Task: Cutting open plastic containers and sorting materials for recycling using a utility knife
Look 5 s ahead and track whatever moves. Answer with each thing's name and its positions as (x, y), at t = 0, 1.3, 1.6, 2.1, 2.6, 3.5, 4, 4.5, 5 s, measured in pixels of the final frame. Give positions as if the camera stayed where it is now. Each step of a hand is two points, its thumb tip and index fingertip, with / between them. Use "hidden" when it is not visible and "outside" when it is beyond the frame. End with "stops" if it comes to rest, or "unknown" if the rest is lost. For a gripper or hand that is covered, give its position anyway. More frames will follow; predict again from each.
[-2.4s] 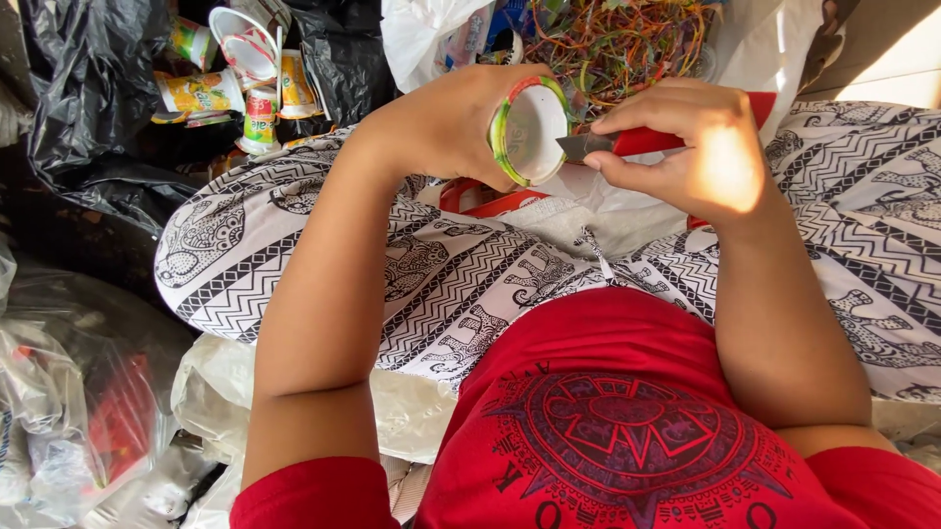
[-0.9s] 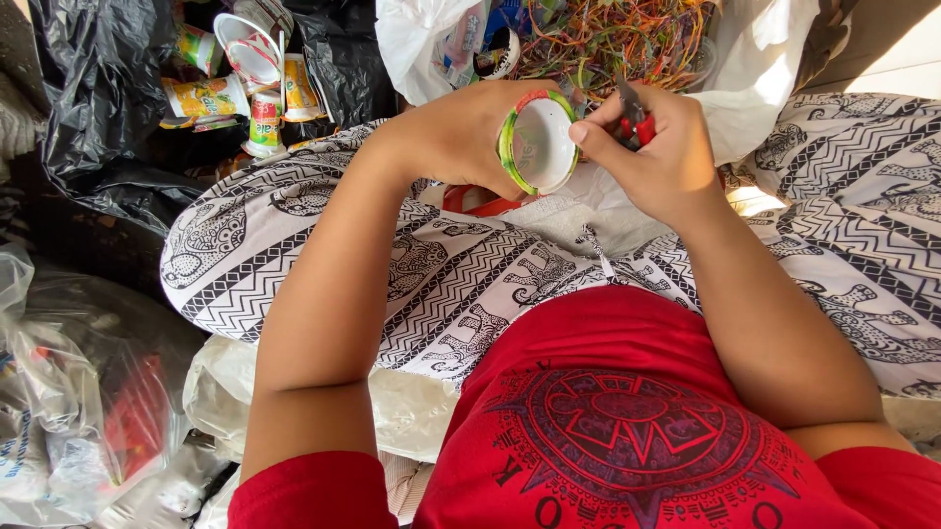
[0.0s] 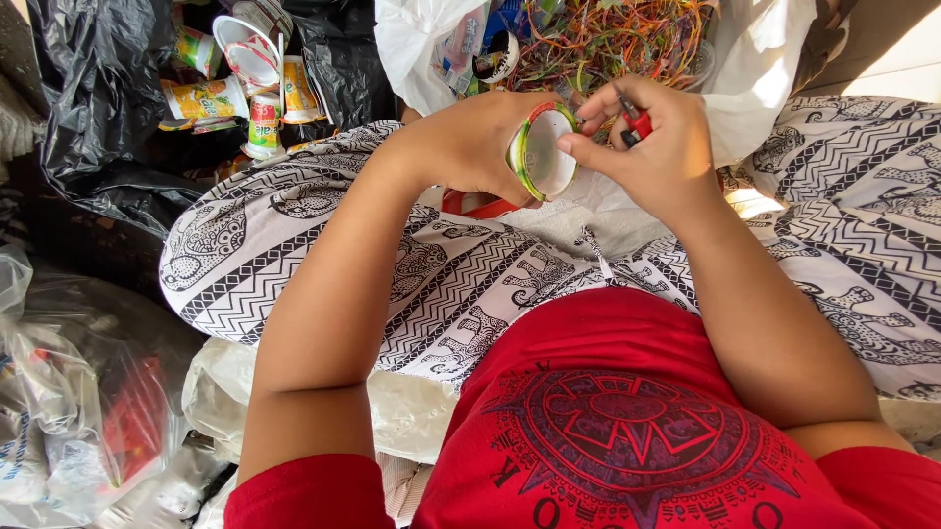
green-labelled plastic cup: (541, 151) (553, 156) (554, 148) (555, 141) (563, 175) (570, 126) (576, 129) (576, 115) (538, 73)
red utility knife: (634, 126) (621, 125) (650, 108) (626, 128) (655, 96) (658, 102) (663, 100) (670, 107) (629, 99)
left hand: (524, 208)/(540, 143) (540, 206)/(553, 139) (542, 199)/(554, 124) (545, 195)/(550, 122) (546, 212)/(561, 146) (554, 173)/(588, 73) (562, 179)/(587, 78) (560, 163)/(585, 62) (539, 130)/(548, 31)
right hand: (571, 145)/(587, 117) (585, 114)/(583, 115) (589, 126)/(596, 108) (587, 127)/(587, 120) (619, 90)/(614, 89) (599, 110)/(610, 87) (603, 106)/(611, 89) (617, 101)/(621, 90) (619, 93)/(621, 76)

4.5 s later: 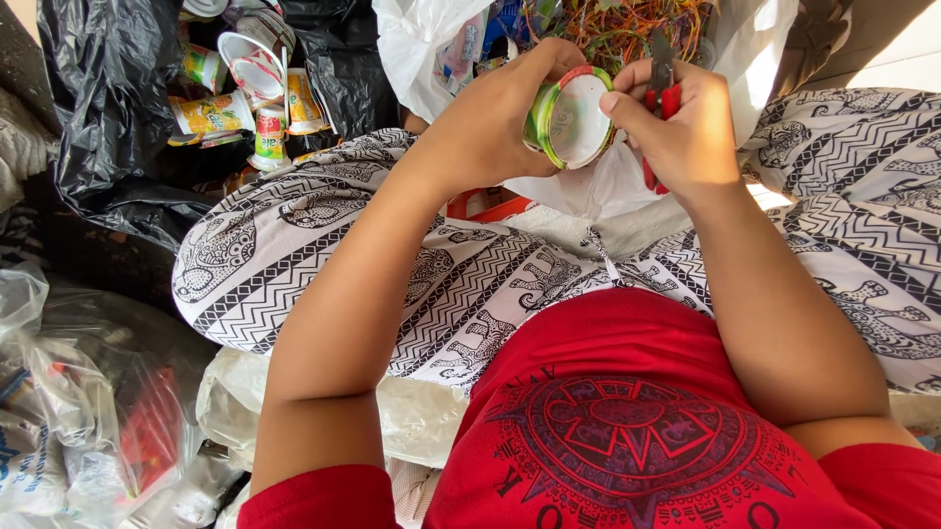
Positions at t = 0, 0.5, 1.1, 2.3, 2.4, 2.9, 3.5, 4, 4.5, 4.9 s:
green-labelled plastic cup: (570, 119) (531, 79) (523, 118) (507, 150) (509, 157) (509, 164) (506, 191) (501, 206) (509, 210) (515, 215)
red utility knife: (663, 109) (621, 102) (638, 127) (637, 140) (636, 140) (636, 142) (635, 147) (636, 148) (646, 151) (679, 125)
left hand: (555, 167)/(577, 67) (534, 135)/(539, 38) (525, 172)/(543, 93) (503, 199)/(525, 156) (504, 205)/(529, 167) (505, 209)/(531, 180) (505, 224)/(524, 218) (498, 230)/(516, 230) (500, 236)/(524, 235) (497, 243)/(513, 242)
right hand: (610, 105)/(614, 93) (611, 97)/(613, 80) (583, 138)/(589, 107) (577, 164)/(586, 132) (574, 167)/(581, 132) (581, 171)/(582, 136) (583, 182)/(586, 147) (579, 188)/(584, 153) (588, 193)/(597, 155) (634, 147)/(629, 111)

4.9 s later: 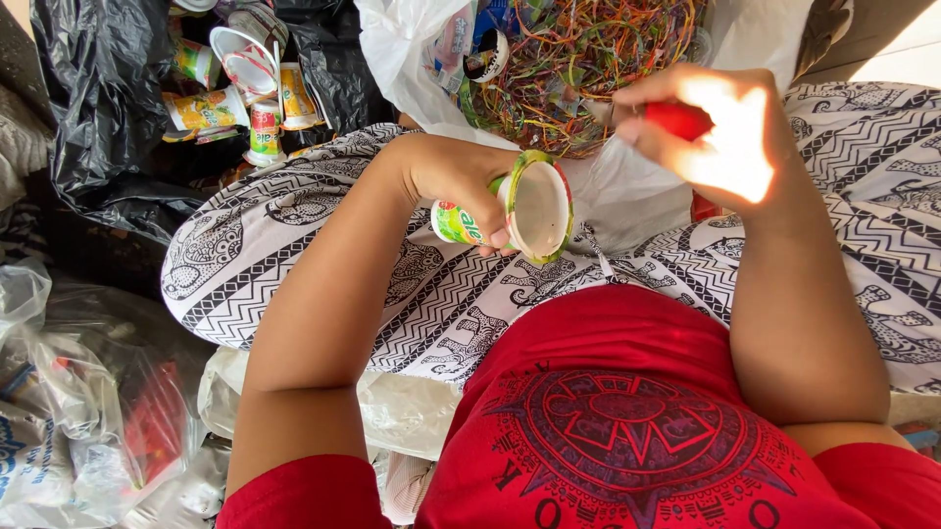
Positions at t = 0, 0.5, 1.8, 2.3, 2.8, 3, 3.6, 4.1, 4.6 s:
green-labelled plastic cup: (507, 212) (511, 192) (544, 168) (567, 120) (571, 110) (572, 101) (561, 90) (542, 88) (539, 86)
red utility knife: (672, 118) (618, 143) (600, 127) (663, 85) (669, 99) (678, 91) (657, 123) (630, 189) (636, 194)
left hand: (489, 240)/(507, 239) (511, 230)/(519, 225) (560, 206)/(568, 176) (561, 177)/(593, 77) (572, 155)/(606, 42) (559, 184)/(582, 12) (564, 110)/(561, 37) (564, 73)/(542, 34) (562, 76)/(552, 52)
right hand: (626, 142)/(621, 105) (556, 161)/(565, 147) (581, 135)/(586, 119) (628, 77)/(621, 85) (616, 91)/(621, 81) (618, 88)/(629, 76) (676, 64)/(665, 59) (628, 103)/(604, 118) (619, 104)/(594, 122)

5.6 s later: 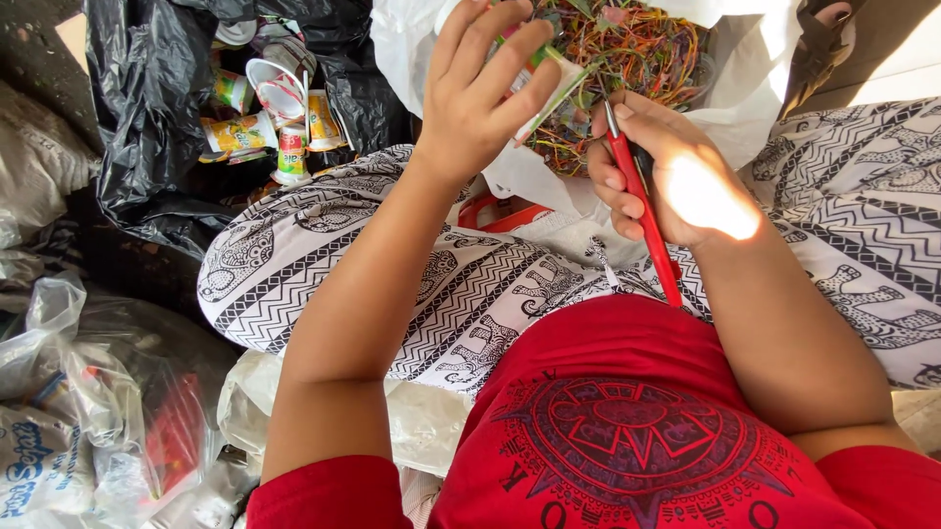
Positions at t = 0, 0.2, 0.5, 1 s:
red utility knife: (640, 194) (632, 186) (633, 181) (630, 175)

